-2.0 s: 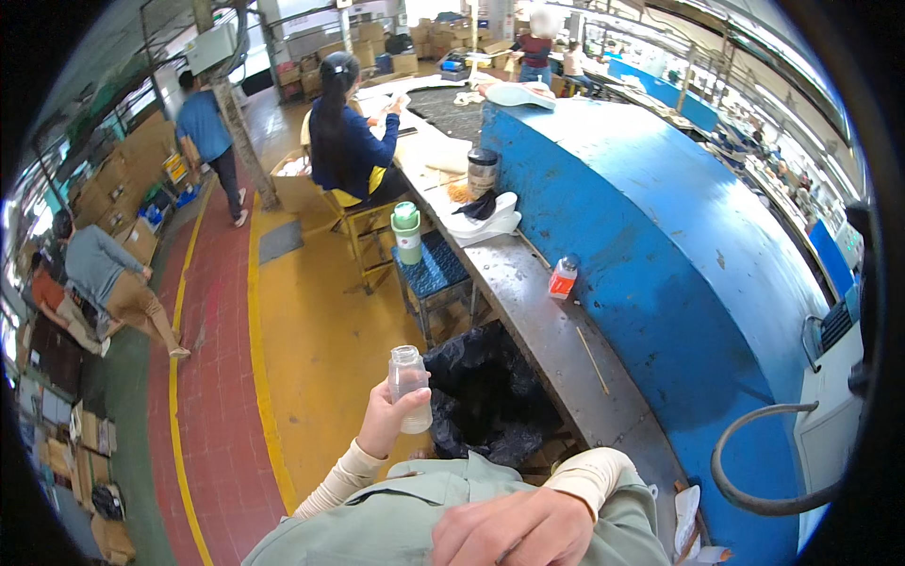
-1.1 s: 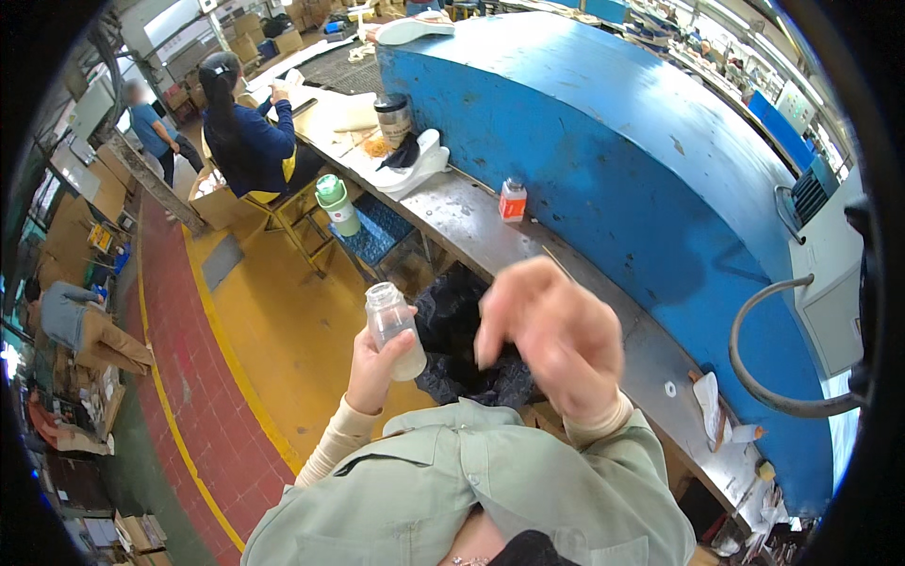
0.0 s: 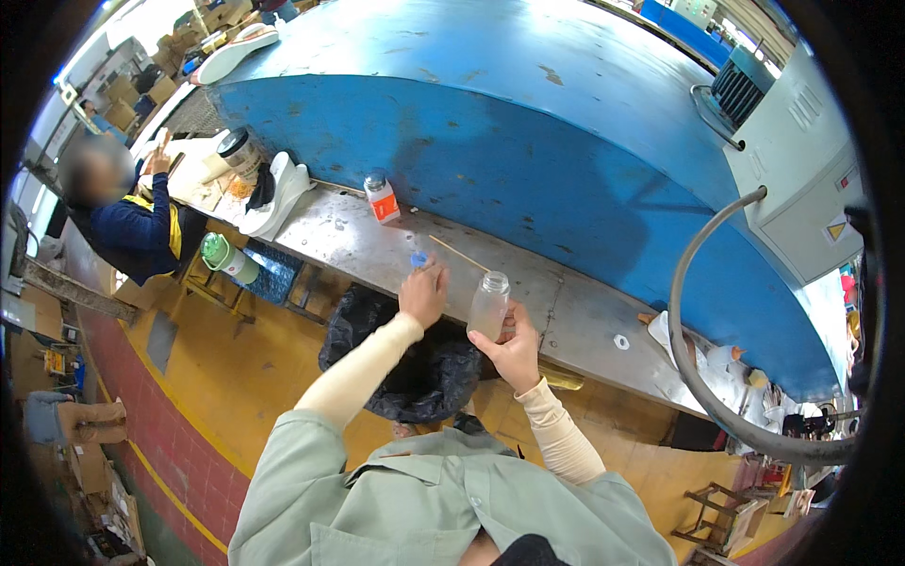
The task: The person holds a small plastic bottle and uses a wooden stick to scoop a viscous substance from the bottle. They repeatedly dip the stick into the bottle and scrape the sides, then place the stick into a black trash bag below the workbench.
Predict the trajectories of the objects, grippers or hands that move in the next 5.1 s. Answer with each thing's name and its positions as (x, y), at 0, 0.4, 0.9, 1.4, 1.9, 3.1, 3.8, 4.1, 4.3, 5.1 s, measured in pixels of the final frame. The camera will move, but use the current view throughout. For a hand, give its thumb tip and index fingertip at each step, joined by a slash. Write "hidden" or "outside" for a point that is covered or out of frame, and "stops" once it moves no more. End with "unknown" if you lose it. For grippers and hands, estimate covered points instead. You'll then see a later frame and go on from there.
clear plastic bottle: (489, 307) (402, 339) (333, 374) (317, 411) (309, 421) (345, 416) (335, 395) (351, 387) (374, 386) (371, 384)
left hand: (445, 274)/(445, 266) (408, 333)/(409, 304) (357, 382)/(313, 344) (337, 405)/(296, 376) (312, 412)/(312, 386) (366, 439)/(350, 400) (347, 415)/(339, 375) (347, 401)/(353, 374) (366, 399)/(372, 371) (385, 412)/(383, 382)
right hand: (473, 334)/(495, 306) (428, 318)/(422, 295) (339, 362)/(337, 360) (314, 377)/(318, 384) (309, 379)/(296, 364) (324, 379)/(326, 380) (340, 399)/(335, 374) (365, 377)/(365, 376) (380, 366)/(389, 379) (379, 375)/(380, 368)

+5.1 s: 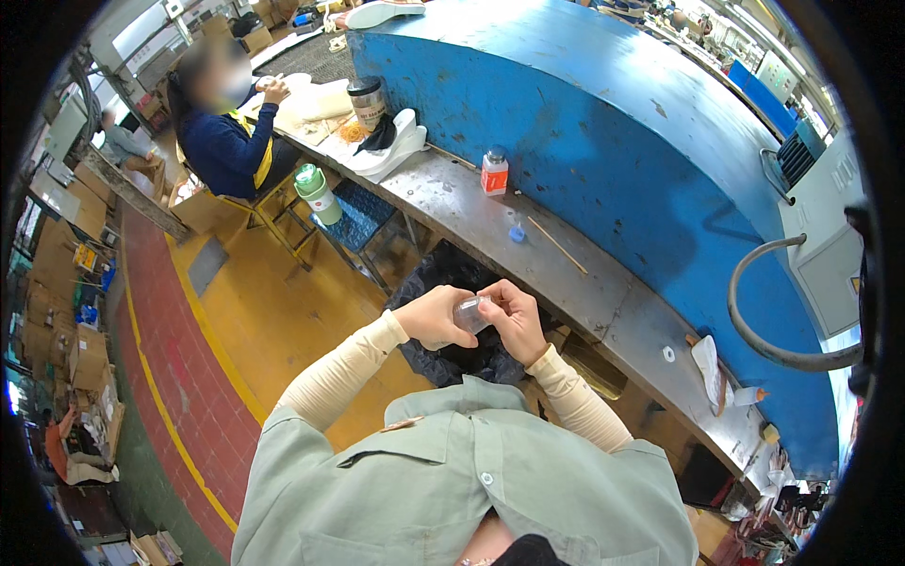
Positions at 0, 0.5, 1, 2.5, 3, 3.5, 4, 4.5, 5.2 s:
clear plastic bottle: (465, 316) (467, 324) (454, 326) (452, 321) (444, 315) (421, 302) (423, 323) (411, 333) (387, 329)
left hand: (473, 343)/(474, 318) (460, 347)/(460, 314) (463, 356)/(462, 331) (449, 326)/(453, 303) (460, 339)/(451, 306) (441, 300)/(432, 282) (421, 328)/(433, 301) (413, 340)/(414, 319) (377, 345)/(373, 327)
right hand: (482, 303)/(482, 300) (480, 292)/(484, 316) (473, 307)/(479, 310) (480, 282)/(481, 289) (463, 295)/(453, 290) (459, 281)/(456, 279) (478, 258)/(475, 260) (475, 270)/(479, 264) (479, 280)/(477, 272)

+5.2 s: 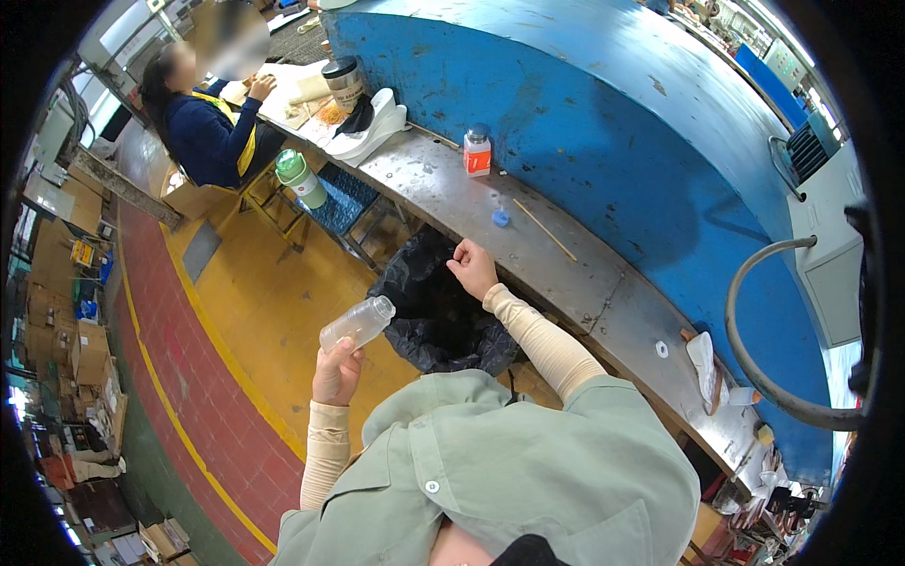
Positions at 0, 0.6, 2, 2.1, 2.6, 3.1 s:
clear plastic bottle: (358, 324) (349, 310) (307, 269) (323, 258) (344, 253) (341, 257)
thin wooden stick: (544, 229) (539, 218) (497, 237) (488, 258) (456, 272) (378, 282)
left hand: (347, 341)/(345, 322) (350, 333)/(326, 307) (281, 284)/(288, 250) (293, 271)/(305, 237) (314, 263)/(330, 224) (312, 267)/(315, 221)
right hand: (460, 267)/(457, 259) (536, 214)/(537, 213) (561, 245)/(555, 247) (548, 261)/(536, 261) (514, 271)/(509, 270) (441, 287)/(446, 282)

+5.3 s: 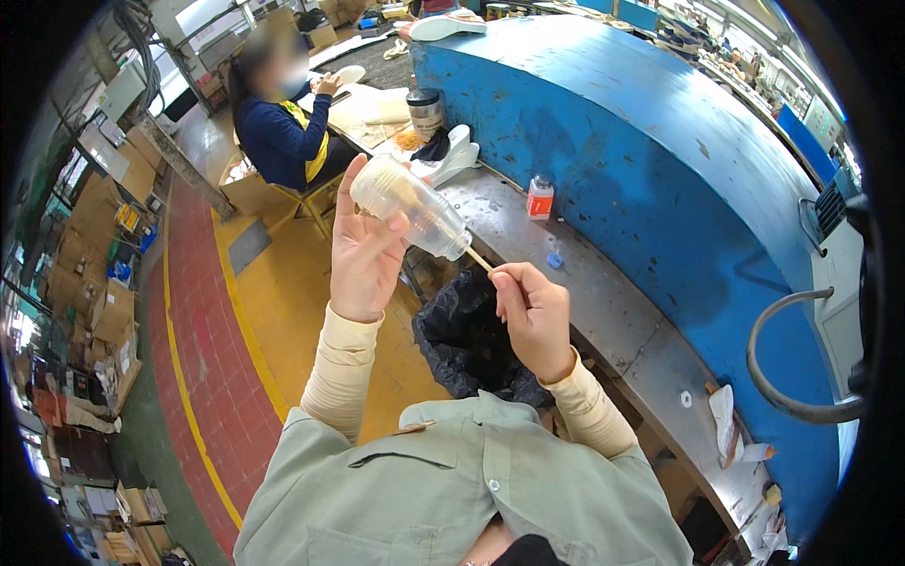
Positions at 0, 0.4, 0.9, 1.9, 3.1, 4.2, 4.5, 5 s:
clear plastic bottle: (410, 208) (407, 210) (408, 206) (406, 176) (408, 189) (395, 193) (400, 194) (410, 185)
thin wooden stick: (455, 238) (452, 239) (450, 235) (457, 220) (448, 217) (437, 229) (439, 228) (446, 220)
left hand: (402, 217)/(370, 155) (384, 197)/(374, 153) (374, 196)/(383, 158) (362, 180)/(346, 114) (382, 192)/(352, 138) (376, 200)/(344, 144) (385, 201)/(351, 143) (403, 191)/(368, 130)
right hand: (495, 280)/(499, 279) (493, 282)/(494, 280) (488, 275)/(491, 277) (497, 271)/(501, 266) (497, 265)/(492, 269) (492, 269)/(488, 270) (499, 268)/(488, 288) (499, 259)/(484, 279)

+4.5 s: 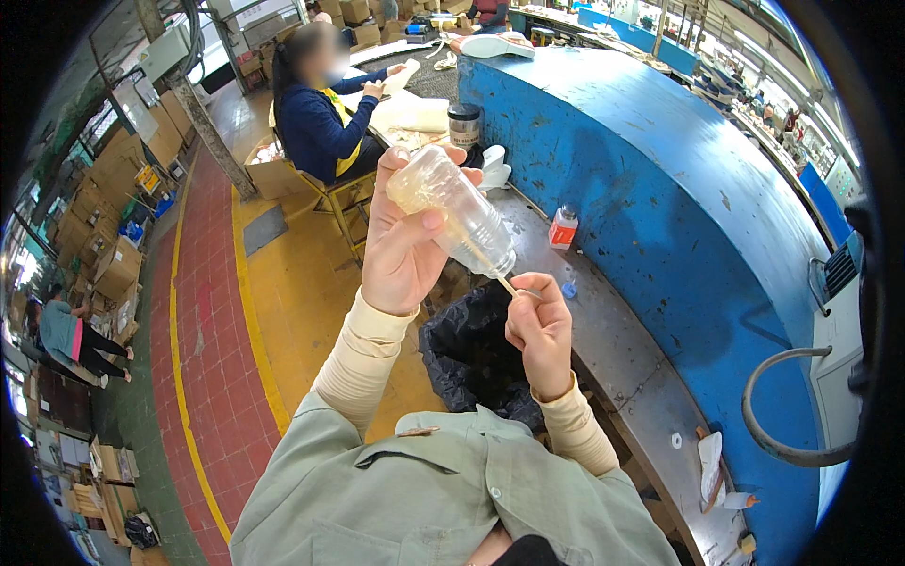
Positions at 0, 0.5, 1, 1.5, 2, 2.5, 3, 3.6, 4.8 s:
clear plastic bottle: (451, 211) (462, 203) (462, 195) (472, 200) (459, 195) (485, 195) (527, 199) (524, 196) (490, 172)
thin wooden stick: (474, 248) (482, 241) (490, 237) (492, 240) (485, 239) (502, 242) (528, 245) (529, 243) (518, 248)
left hand: (436, 215)/(410, 152) (456, 208)/(429, 143) (456, 198)/(431, 130) (473, 204)/(441, 133) (462, 201)/(427, 131) (500, 204)/(477, 130) (546, 211)/(528, 138) (544, 209)/(524, 134) (503, 176)/(481, 108)
right hand: (525, 294)/(511, 312) (527, 286)/(509, 303) (507, 289)/(509, 289) (514, 283)/(516, 276) (525, 280)/(510, 285) (522, 286)/(512, 288) (541, 284)/(535, 295) (539, 280)/(531, 284) (536, 298)/(539, 300)

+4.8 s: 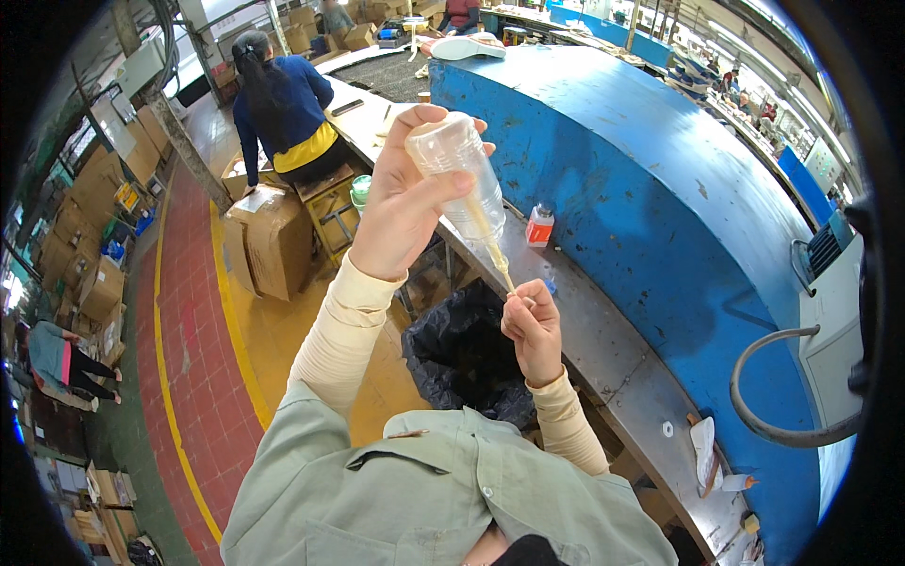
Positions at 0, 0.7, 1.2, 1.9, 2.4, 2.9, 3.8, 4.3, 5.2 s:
clear plastic bottle: (457, 177) (444, 150) (464, 148) (534, 234) (525, 232) (518, 223) (490, 271) (472, 232) (451, 182)
thin wooden stick: (492, 250) (506, 275) (514, 310) (507, 338) (507, 357) (507, 374) (521, 335) (496, 351) (503, 374)
left hand: (470, 180)/(445, 113) (452, 149)/(431, 86) (477, 152)/(452, 84) (552, 257)/(551, 194) (543, 255)/(539, 191) (536, 244)/(530, 178) (502, 284)/(501, 235) (490, 250)/(478, 191) (438, 166)/(419, 129)
right hand: (513, 298)/(516, 301) (523, 319)/(528, 321) (526, 346)/(531, 351) (519, 365)/(524, 370) (517, 378)/(523, 383) (516, 385)/(522, 390) (530, 344)/(534, 344) (517, 365)/(519, 365) (516, 382)/(517, 384)

